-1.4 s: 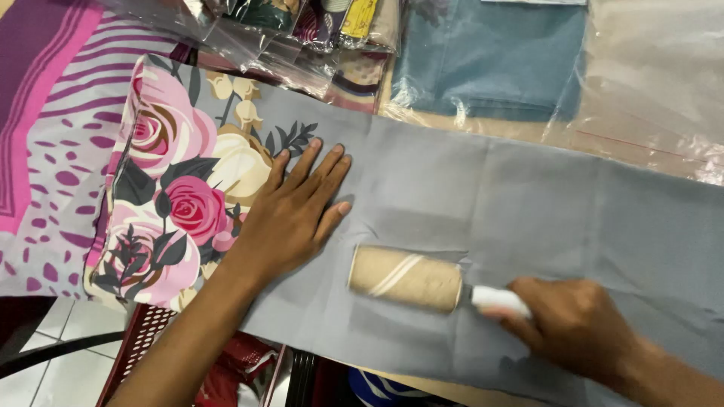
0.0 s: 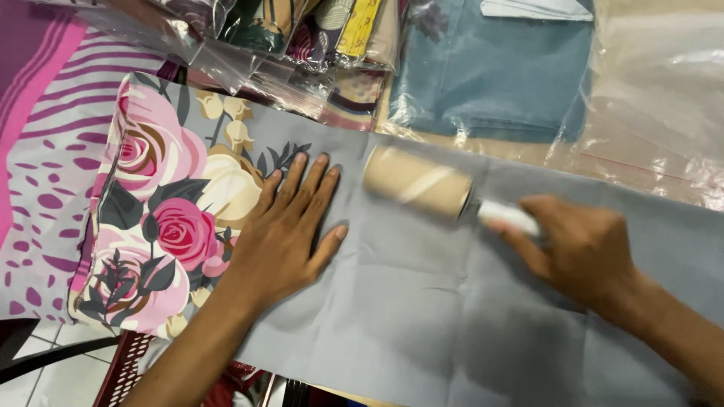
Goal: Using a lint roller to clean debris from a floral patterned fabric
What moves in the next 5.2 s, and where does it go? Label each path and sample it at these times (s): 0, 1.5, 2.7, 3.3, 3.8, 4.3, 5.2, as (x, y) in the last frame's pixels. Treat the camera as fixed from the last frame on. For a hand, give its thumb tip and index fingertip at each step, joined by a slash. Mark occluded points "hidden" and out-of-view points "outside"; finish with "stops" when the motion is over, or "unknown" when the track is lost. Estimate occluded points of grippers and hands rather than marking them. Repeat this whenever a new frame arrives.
lint roller with beige roll and white handle: (441, 190) (433, 166) (399, 275) (460, 214) (448, 298) (435, 391) (489, 279)
left hand: (343, 226)/(336, 170) (332, 220)/(326, 165) (339, 169)/(340, 135) stops
right hand: (497, 226)/(522, 215) (489, 213)/(501, 205) (458, 330)/(492, 329) (523, 272)/(550, 273) unknown

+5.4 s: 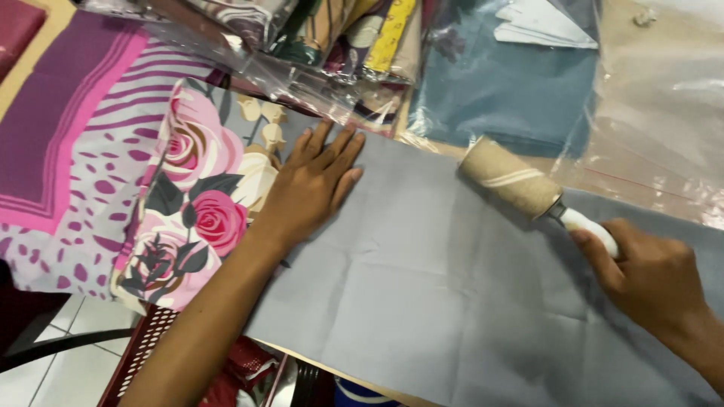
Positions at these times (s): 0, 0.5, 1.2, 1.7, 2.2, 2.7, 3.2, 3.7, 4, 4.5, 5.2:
lint roller with beige roll and white handle: (529, 191) (416, 190) (395, 161) (328, 299) (363, 252) (360, 304) (344, 368) (406, 175) (427, 132) (393, 172) (292, 306)
left hand: (357, 171)/(361, 136) (291, 165)/(285, 131) (289, 170)/(285, 129) (280, 166)/(284, 128) (281, 164)/(284, 127) (281, 162)/(284, 125) (281, 162)/(284, 125) (282, 163)/(285, 126) (280, 162)/(284, 125) (258, 149)/(260, 111) (240, 137)/(243, 98)
right hand: (577, 244)/(598, 246) (470, 219)/(491, 219) (439, 202)/(464, 203) (369, 335)/(411, 326) (403, 302)/(446, 305) (416, 346)/(442, 328) (405, 384)/(442, 367) (459, 208)/(476, 205) (470, 181)/(497, 184) (439, 221)/(455, 210) (345, 338)/(377, 323)

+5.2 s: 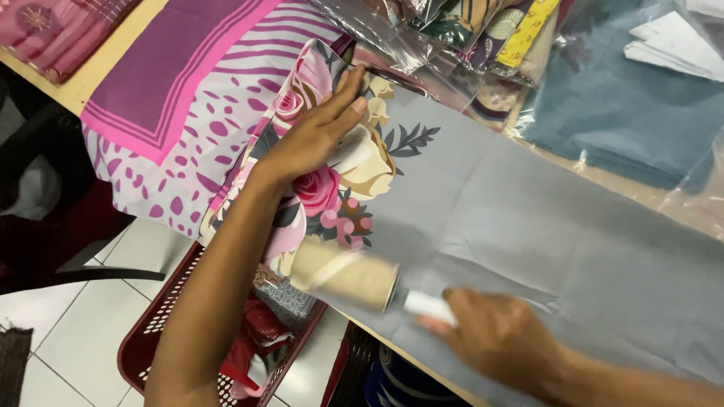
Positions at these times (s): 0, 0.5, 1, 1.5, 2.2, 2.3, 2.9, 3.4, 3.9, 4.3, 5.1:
lint roller with beige roll and white handle: (369, 282) (378, 276) (368, 315) (386, 325) (440, 294) (462, 257) (438, 315) (469, 177) (422, 107) (390, 97) (343, 117)
left hand: (363, 105)/(365, 67) (364, 105)/(363, 66) (384, 135)/(395, 92) (391, 144)/(396, 96) (392, 144)/(396, 97) (392, 144)/(396, 96) (392, 142)/(396, 94) (426, 231)/(425, 208) (430, 256)/(427, 205) (431, 256)/(427, 206) (351, 205)/(318, 160)
right hand: (420, 324)/(454, 316) (434, 319)/(462, 306) (424, 349)/(465, 341) (441, 360)/(476, 359) (502, 348)/(530, 344) (512, 323)/(541, 322) (509, 357)/(536, 358) (525, 221)/(545, 233) (463, 155)/(495, 161) (419, 143)/(460, 149) (386, 158)/(424, 156)

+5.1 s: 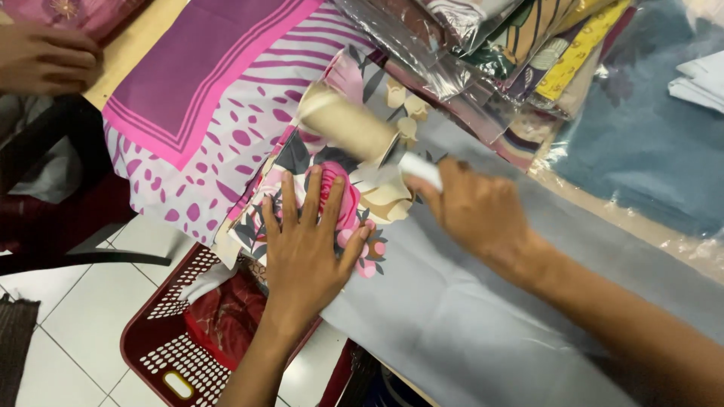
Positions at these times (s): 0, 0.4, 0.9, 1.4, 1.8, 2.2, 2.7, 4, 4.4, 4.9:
lint roller with beige roll and white handle: (369, 136) (377, 113) (404, 103) (399, 94) (391, 122) (372, 150) (388, 145) (374, 200) (346, 233) (283, 231)
left hand: (369, 228)/(340, 178) (369, 230)/(340, 178) (368, 229)/(340, 178) (368, 228)/(340, 178) (369, 228)/(341, 178) (367, 229)/(340, 179) (366, 228)/(337, 178) (409, 255)/(394, 242) (337, 280)/(338, 273) (269, 266)/(261, 263)
right hand: (409, 181)/(449, 182) (415, 167)/(452, 169) (432, 158)/(470, 163) (423, 144)/(461, 154) (418, 166)/(456, 169) (413, 196)/(452, 198) (428, 195)/(467, 200) (420, 269)/(416, 309) (442, 249)/(433, 253) (445, 240)/(445, 257)

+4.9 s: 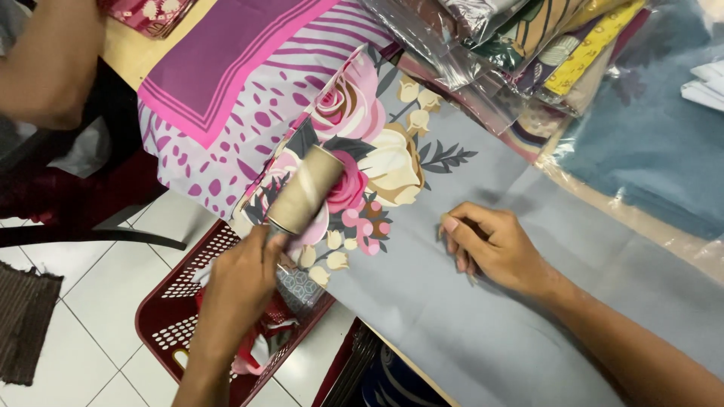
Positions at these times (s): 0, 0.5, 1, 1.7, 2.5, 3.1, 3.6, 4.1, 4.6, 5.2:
lint roller with beige roll and white handle: (294, 208) (287, 229) (238, 214) (238, 222) (264, 213) (297, 233) (266, 196) (307, 214) (294, 204) (269, 219)
left hand: (280, 238)/(273, 237) (266, 266)/(262, 255) (226, 246)/(220, 257) (224, 252)/(219, 262) (247, 242)/(239, 246) (275, 265)/(265, 265) (253, 228)/(242, 226) (287, 243)/(276, 246) (276, 238)/(265, 243) (248, 251)/(247, 264)

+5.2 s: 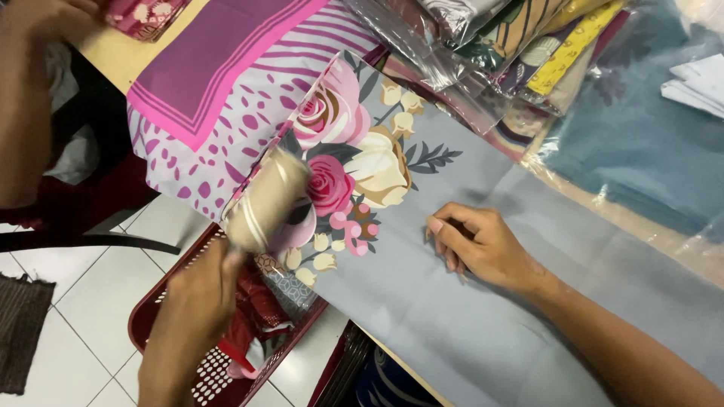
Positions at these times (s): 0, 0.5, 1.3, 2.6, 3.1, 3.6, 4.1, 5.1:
lint roller with beige roll and white handle: (257, 219) (224, 229) (232, 226) (305, 259) (256, 201) (257, 173) (333, 152) (330, 103)
left hand: (236, 252)/(235, 265) (206, 262)/(212, 283) (221, 262)/(217, 273) (277, 286)/(277, 288) (244, 234)/(240, 233) (246, 207)/(235, 213) (317, 183)/(301, 184) (319, 130)/(301, 137)

